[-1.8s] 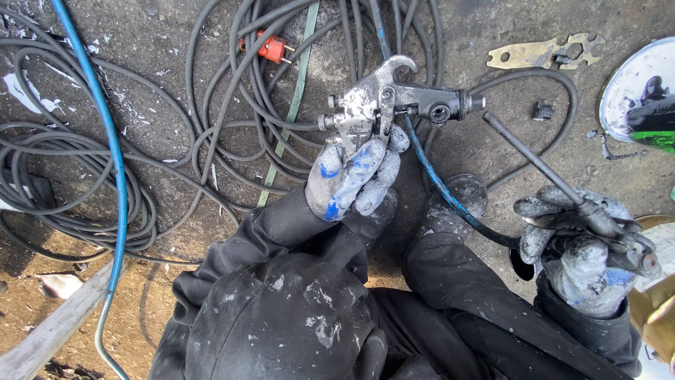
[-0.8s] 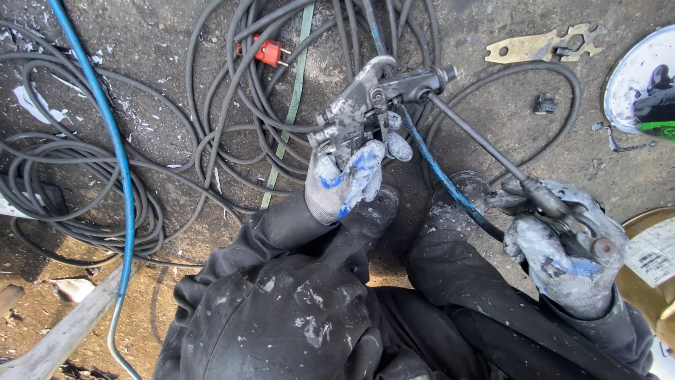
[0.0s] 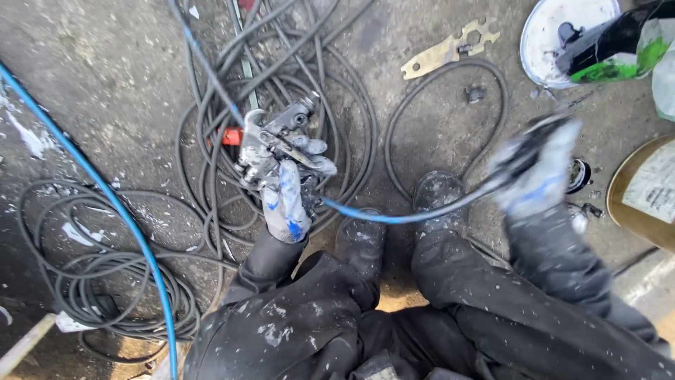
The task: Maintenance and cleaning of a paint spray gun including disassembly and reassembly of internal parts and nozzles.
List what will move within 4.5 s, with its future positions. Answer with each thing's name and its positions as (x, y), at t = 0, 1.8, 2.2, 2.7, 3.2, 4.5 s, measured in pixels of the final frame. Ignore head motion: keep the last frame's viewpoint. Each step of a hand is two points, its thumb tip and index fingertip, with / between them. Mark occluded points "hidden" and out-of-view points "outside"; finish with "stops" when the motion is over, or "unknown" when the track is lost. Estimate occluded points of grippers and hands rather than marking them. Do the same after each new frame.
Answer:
metal paint spray gun: (269, 146) (398, 115) (373, 118) (360, 139) (371, 125) (399, 159)
air blow gun with blue hose: (524, 151) (385, 92) stops
left hand: (287, 159)/(268, 119) (389, 173)/(397, 157) (376, 160)/(382, 171) (340, 169)/(368, 191) (363, 169)/(361, 171) (385, 194)/(378, 199)
right hand: (567, 123)/(538, 137) (418, 257)/(414, 233) (397, 231)/(387, 223) (383, 226)/(381, 214) (442, 186)/(418, 170) (417, 181)/(413, 189)

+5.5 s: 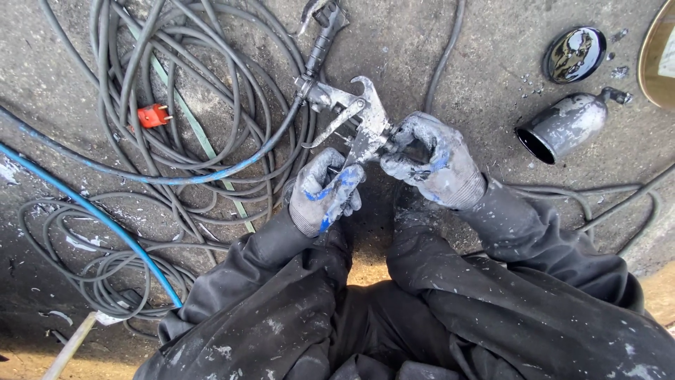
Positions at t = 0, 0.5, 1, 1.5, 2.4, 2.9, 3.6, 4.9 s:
metal paint spray gun: (364, 116) (355, 104) (360, 105) (362, 103) (356, 101) (366, 99) (366, 98) (373, 88)
small metal adjustment knob: (391, 133) (385, 131) (388, 128) (388, 123) (382, 120) (392, 117) (393, 121) (396, 109)
left hand: (356, 168)/(352, 174) (354, 156)/(352, 164) (354, 158)/(349, 164) (356, 156)/(349, 160) (353, 149)/(351, 159) (358, 148)/(354, 155) (363, 151)/(357, 155) (367, 140)/(360, 145)
right hand: (386, 152)/(398, 147) (433, 150)/(402, 129) (392, 137)/(396, 128) (380, 141)/(391, 127) (398, 138)/(391, 121) (412, 138)/(399, 115) (396, 128)/(393, 137) (410, 134)/(399, 111)

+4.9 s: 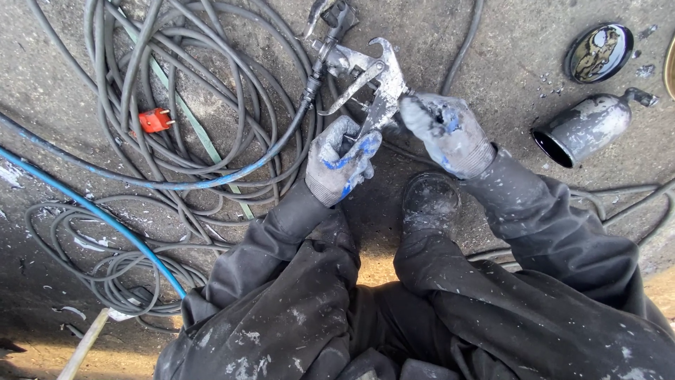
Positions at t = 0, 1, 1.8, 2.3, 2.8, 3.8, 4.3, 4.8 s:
metal paint spray gun: (382, 80) (344, 67) (353, 61) (373, 87) (343, 79) (311, 110) (343, 95) (341, 83)
small metal adjustment knob: (406, 102) (428, 92) (418, 43) stops
small coil spring: hidden (378, 92) hidden hidden hidden hidden outside outside
thin metal fluid needle: hidden hidden hidden hidden (401, 124) (420, 91) (378, 74) (394, 63)
left hand: (375, 135)/(368, 139) (348, 125)/(342, 127) (359, 116)/(354, 120) (368, 147)/(358, 149) (340, 142)/(332, 144) (309, 142)/(330, 142) (404, 126)/(414, 102) (402, 111)/(418, 108)
right hand: (422, 129)/(409, 104) (417, 104)/(430, 88) (421, 60)/(448, 19) (415, 131)/(410, 120) (428, 139)/(437, 152) (445, 133)/(440, 141) (414, 126)/(413, 123) (422, 117)/(398, 127)

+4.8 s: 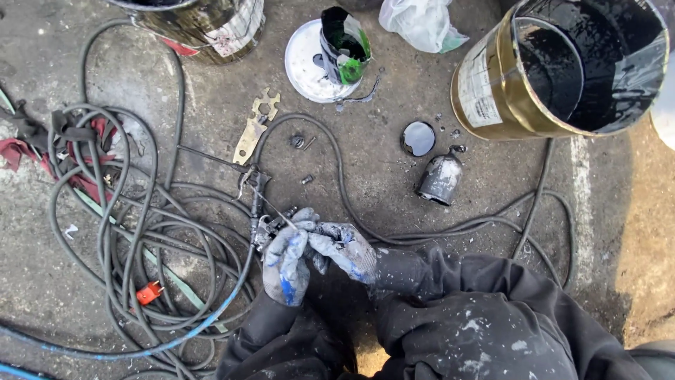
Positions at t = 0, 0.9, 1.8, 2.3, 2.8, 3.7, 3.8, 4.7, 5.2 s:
metal paint spray gun: (269, 232) (251, 264) (282, 240) stops
thin metal fluid needle: (280, 214) hidden hidden hidden (160, 266) (316, 232) (342, 266) (324, 241) (332, 248)
red and gray rag: (63, 150) (63, 150) (139, 140) (150, 184) (190, 347) (280, 269) (297, 227) (294, 257) (297, 246)
left hand: (296, 235)/(308, 229) (226, 217)/(239, 211) (86, 126)/(84, 140) outside (185, 310)/(204, 315) (325, 280)/(332, 296) (305, 309)/(320, 317) (331, 289)/(344, 310) (332, 307)/(323, 311)
right hand: (308, 234)/(301, 245) (336, 216)/(327, 209) (331, 217)/(320, 199) (314, 193)/(295, 177) (277, 315)/(238, 266) (322, 225)/(319, 228) (338, 192)/(332, 173) (331, 257)/(317, 250) (341, 206)/(338, 203)

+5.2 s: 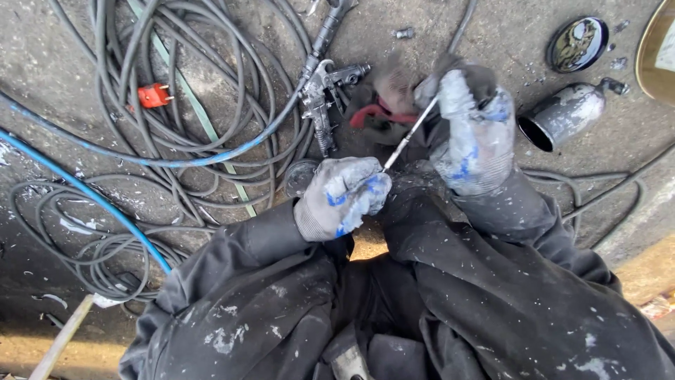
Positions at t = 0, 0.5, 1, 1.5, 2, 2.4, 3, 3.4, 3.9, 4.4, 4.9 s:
metal paint spray gun: (321, 91) (321, 91) (321, 91) (321, 91) (321, 91) (321, 91) (321, 91) (321, 91) (330, 87) (326, 114) (298, 144)
thin metal fluid needle: (411, 132) (378, 163) (373, 179) (326, 162) (383, 155) (403, 166) (352, 139) (409, 134) (446, 105) (464, 129) (482, 156)
red and gray rag: (395, 106) (407, 77) (406, 98) (445, 101) (372, 110) (406, 115) (398, 98) stops
left hand: (373, 200)/(359, 200) (341, 193)/(338, 203) (326, 158)/(324, 175) (250, 170)/(278, 182) (349, 175)/(355, 203) (365, 181)/(358, 184) (349, 179)/(354, 172) (390, 190)/(399, 180) (349, 125)/(308, 105) (327, 114)/(326, 92) (317, 164)/(305, 109)
right hand: (457, 80)/(455, 74) (387, 105)/(422, 65) (414, 172)/(397, 159) (531, 117)/(515, 124) (427, 152)/(425, 112) (441, 157)/(435, 147) (501, 217)/(475, 123) (419, 175)/(410, 170) (440, 101)/(415, 90) (419, 104)/(402, 90) (483, 172)/(475, 150)

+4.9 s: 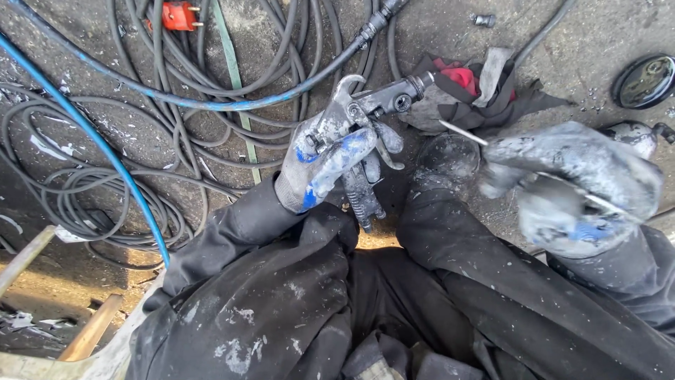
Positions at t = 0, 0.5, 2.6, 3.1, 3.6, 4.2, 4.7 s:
metal paint spray gun: (351, 118) (353, 131) (385, 127) (384, 136) (381, 128) (375, 137) (367, 124)
thin metal fluid needle: (538, 172) (478, 168) (491, 172) (473, 163) (504, 172) (434, 152) (441, 148)
left hand: (362, 144)/(359, 77) (366, 158)/(365, 86) (375, 158)/(364, 90) (371, 168)/(374, 102) (366, 162)/(366, 91) (393, 159)/(391, 102) (392, 149)/(383, 91)
right hand: (532, 189)/(533, 165) (449, 180)/(452, 155) (468, 174)/(468, 149) (504, 188)/(471, 157) (474, 193)/(483, 159) (419, 168)/(427, 153) (424, 163)/(424, 144)

